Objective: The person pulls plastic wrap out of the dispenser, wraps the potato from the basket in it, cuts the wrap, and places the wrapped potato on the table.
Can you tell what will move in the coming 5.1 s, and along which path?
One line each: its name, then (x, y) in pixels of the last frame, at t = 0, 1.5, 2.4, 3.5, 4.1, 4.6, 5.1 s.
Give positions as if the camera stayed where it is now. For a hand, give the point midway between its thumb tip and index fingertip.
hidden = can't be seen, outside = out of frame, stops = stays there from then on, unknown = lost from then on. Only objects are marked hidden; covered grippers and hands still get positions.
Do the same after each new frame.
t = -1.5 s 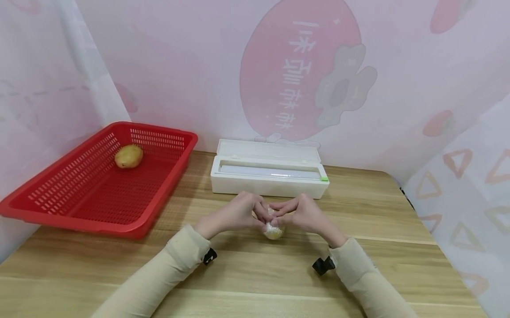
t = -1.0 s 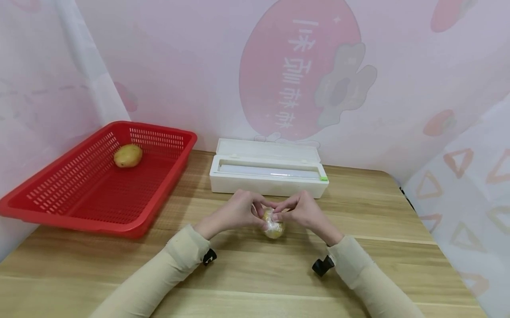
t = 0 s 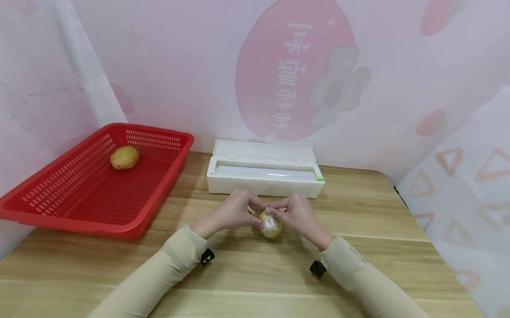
plastic-wrapped potato: (270, 224) (268, 225) (267, 227) (266, 214) (263, 228) stops
left hand: (257, 217) (252, 218) (250, 219) (256, 205) (251, 209) (254, 228) (252, 233)
right hand: (256, 209) (266, 214) (266, 224) (265, 209) (264, 214) (259, 224) (258, 225)

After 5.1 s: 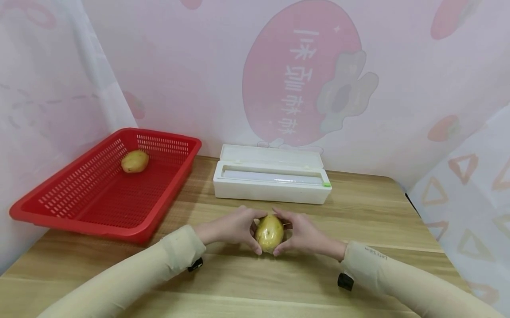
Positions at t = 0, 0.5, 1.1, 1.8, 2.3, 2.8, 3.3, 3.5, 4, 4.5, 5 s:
plastic-wrapped potato: (269, 233) (270, 233) (270, 232) (270, 234) (271, 234) (271, 233) (286, 229) (303, 224) (336, 213) (354, 201) (352, 201)
left hand: (257, 238) (259, 238) (261, 235) (261, 234) (251, 231) (247, 227) (246, 224) (246, 221) (246, 221) (247, 222) (247, 226)
right hand: (263, 230) (263, 231) (259, 233) (258, 233) (261, 230) (259, 230) (274, 226) (291, 221) (324, 211) (341, 199) (340, 198)

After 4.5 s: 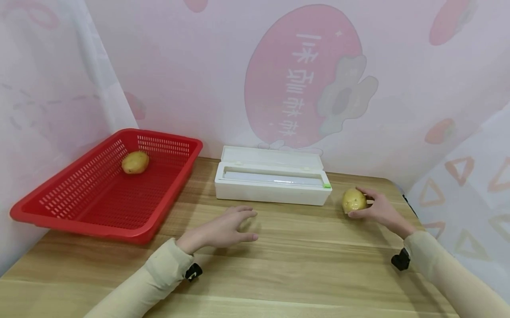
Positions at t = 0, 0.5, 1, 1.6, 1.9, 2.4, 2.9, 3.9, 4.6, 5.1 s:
right hand: (341, 200) (339, 199) (342, 199) (341, 199) (341, 199) (342, 180) (313, 181) (306, 188) (306, 187) (306, 184)

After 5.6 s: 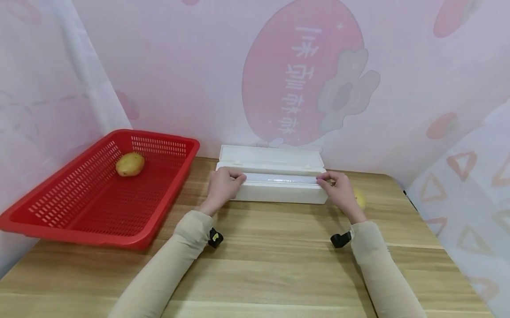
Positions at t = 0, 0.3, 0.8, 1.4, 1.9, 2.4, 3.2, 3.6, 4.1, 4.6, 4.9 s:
clear plastic wrap sheet: (281, 181) (281, 181) (280, 181) (279, 181) (279, 180) (278, 180) (277, 181) (278, 180) (277, 173) (278, 164) (279, 159)
left hand: (237, 176) (237, 174) (235, 178) (232, 177) (232, 176) (230, 177) (229, 173) (228, 169) (226, 159) (227, 142) (227, 132)
right hand: (307, 179) (307, 179) (307, 180) (307, 180) (307, 180) (307, 180) (306, 181) (307, 179) (310, 168) (316, 152) (320, 143)

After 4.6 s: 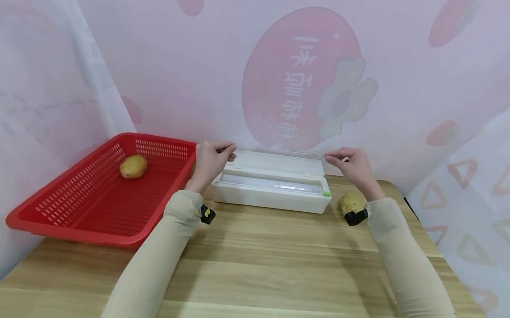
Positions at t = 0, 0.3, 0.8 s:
clear plastic wrap sheet: (277, 168) (278, 163) (279, 153)
left hand: (227, 146) (227, 136) (226, 123)
right hand: (315, 157) (319, 148) (324, 134)

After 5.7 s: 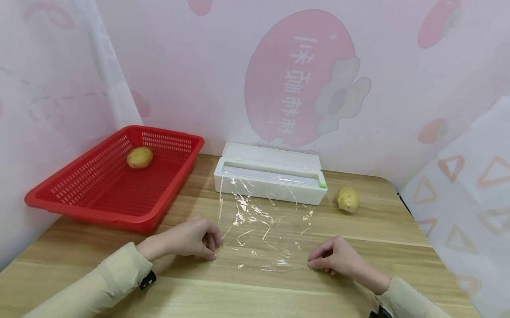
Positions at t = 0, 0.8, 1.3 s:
left hand: (208, 251) (232, 197) (215, 139)

